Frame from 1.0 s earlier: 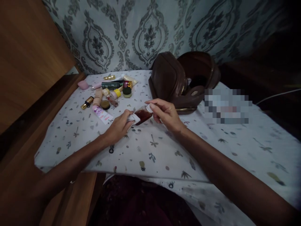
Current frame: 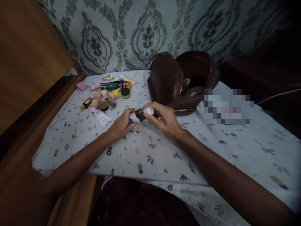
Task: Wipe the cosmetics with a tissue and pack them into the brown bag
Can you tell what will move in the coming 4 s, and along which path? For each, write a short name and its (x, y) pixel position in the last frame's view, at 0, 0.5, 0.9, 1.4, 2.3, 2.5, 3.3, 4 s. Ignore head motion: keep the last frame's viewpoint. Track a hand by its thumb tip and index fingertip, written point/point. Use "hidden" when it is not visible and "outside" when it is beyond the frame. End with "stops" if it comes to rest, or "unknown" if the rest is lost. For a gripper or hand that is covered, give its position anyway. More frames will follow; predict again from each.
amber bottle with white cap: (142, 114) (140, 118) (141, 120) (238, 46) (204, 76) (200, 83) hidden hidden
white tissue: (134, 117) (128, 122) (129, 114) (179, 116) (168, 129) (168, 130) (174, 123) (169, 127)
left hand: (137, 123)/(136, 111) (131, 116)/(134, 112) (131, 114)/(139, 109) (179, 112)/(186, 88) (168, 121)/(189, 101) (169, 121)/(189, 102) (170, 119)/(189, 102) (169, 119)/(187, 100)
right hand: (143, 114)/(144, 111) (144, 107)/(150, 114) (146, 109)/(152, 115) (280, 12)/(288, 24) (202, 69)/(207, 71) (198, 77)/(202, 78) (194, 88)/(194, 88) (194, 87)/(194, 87)

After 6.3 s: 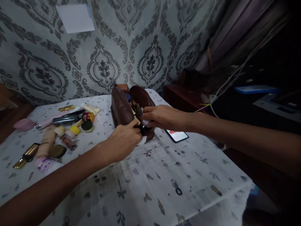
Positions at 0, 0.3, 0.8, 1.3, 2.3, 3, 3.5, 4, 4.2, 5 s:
white tissue: (142, 140) (143, 142) (140, 137) (132, 125) (138, 126) (141, 126) hidden hidden hidden (130, 139)
left hand: (133, 139)/(135, 142) (135, 139)/(136, 141) (133, 138)/(132, 138) (141, 120)/(145, 119) (143, 126)/(147, 121) (145, 124)/(147, 116) (136, 145)/(141, 143) (140, 143)/(143, 141) (140, 142)/(144, 141) (134, 143)/(141, 137)
right hand: (148, 124)/(147, 124) (148, 124)/(147, 123) (147, 124)/(148, 127) (156, 128)/(150, 125) (152, 137)/(148, 139) (160, 131)/(156, 131) (155, 125)/(155, 123) (145, 122)/(156, 123) (148, 123)/(159, 124) (166, 132)/(149, 127)

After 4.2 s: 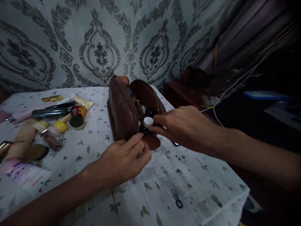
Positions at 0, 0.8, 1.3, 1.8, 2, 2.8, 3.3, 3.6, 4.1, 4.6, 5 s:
white tissue: hidden (130, 145) (149, 181) (116, 203) (100, 199) (39, 155) (27, 181) (36, 206) (69, 203) (73, 188) (36, 173)
round black and gold compact: (36, 153) (36, 153) (36, 153) (36, 153) (36, 153) (37, 154) (39, 155) (62, 173) (86, 171) (80, 173) (61, 157)
left hand: (142, 149)/(146, 148) (135, 150)/(142, 142) (146, 170)/(145, 160) (112, 195)/(114, 188) (93, 194)/(98, 187) (31, 160)/(36, 147) (35, 162)/(38, 148) (45, 182)/(66, 158) (70, 172)/(84, 159) (77, 174)/(83, 160) (41, 142)/(50, 131)
right hand: (151, 125)/(163, 127) (170, 137)/(152, 130) (168, 138)/(153, 129) (126, 115)/(123, 105) (126, 126)/(127, 104) (80, 180)/(78, 178) (79, 184)/(78, 180) (78, 185)/(78, 165) (81, 182)/(83, 166) (82, 185)/(79, 163) (83, 182)/(78, 175)

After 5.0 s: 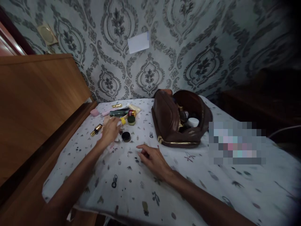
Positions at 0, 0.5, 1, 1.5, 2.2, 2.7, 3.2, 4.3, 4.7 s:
white tissue: (114, 142) (125, 144) (140, 147) (144, 152) (142, 151) (137, 143) (141, 145) (138, 140) (137, 159)
small jar with yellow lid: (121, 122) (122, 120) (146, 141) (146, 148) (148, 149) (147, 142) (146, 144) (142, 143) (145, 142)
left hand: (118, 125)/(121, 121) (123, 122)/(122, 117) (146, 144)/(147, 137) (155, 158)/(155, 141) (154, 158)/(146, 140) (143, 144)/(139, 134) (147, 149)/(146, 139) (148, 148)/(144, 138) (147, 148)/(147, 142)
right hand: (139, 153)/(135, 149) (141, 149)/(138, 146) (144, 143)/(143, 137) (146, 149)/(144, 143) (150, 139)/(144, 141) (150, 139)/(148, 139) (146, 146)/(146, 142) (145, 146)/(145, 138) (145, 146)/(147, 136)

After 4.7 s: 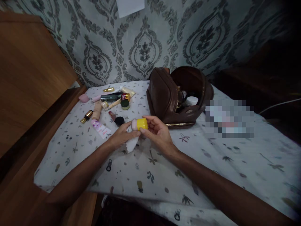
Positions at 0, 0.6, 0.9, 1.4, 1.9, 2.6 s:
white tissue: (131, 143) (130, 145) (130, 133) (131, 126) (137, 125) (134, 128)
small jar with yellow lid: (139, 125) (142, 125) (146, 124) (141, 125) (145, 128) (139, 134)
left hand: (141, 131)/(142, 125) (144, 134)/(142, 134) (137, 125)/(137, 123) (135, 124)/(139, 120) (132, 132)/(144, 124) (129, 131)/(141, 126)
right hand: (139, 128)/(142, 118) (138, 132)/(137, 117) (139, 128)/(147, 119) (138, 131)/(140, 122) (139, 132)/(141, 125) (138, 137)/(136, 128)

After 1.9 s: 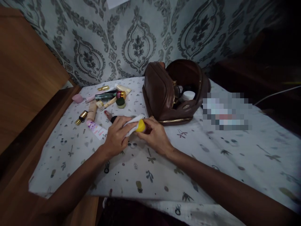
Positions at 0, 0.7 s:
small jar with yellow lid: (142, 127) (136, 133)

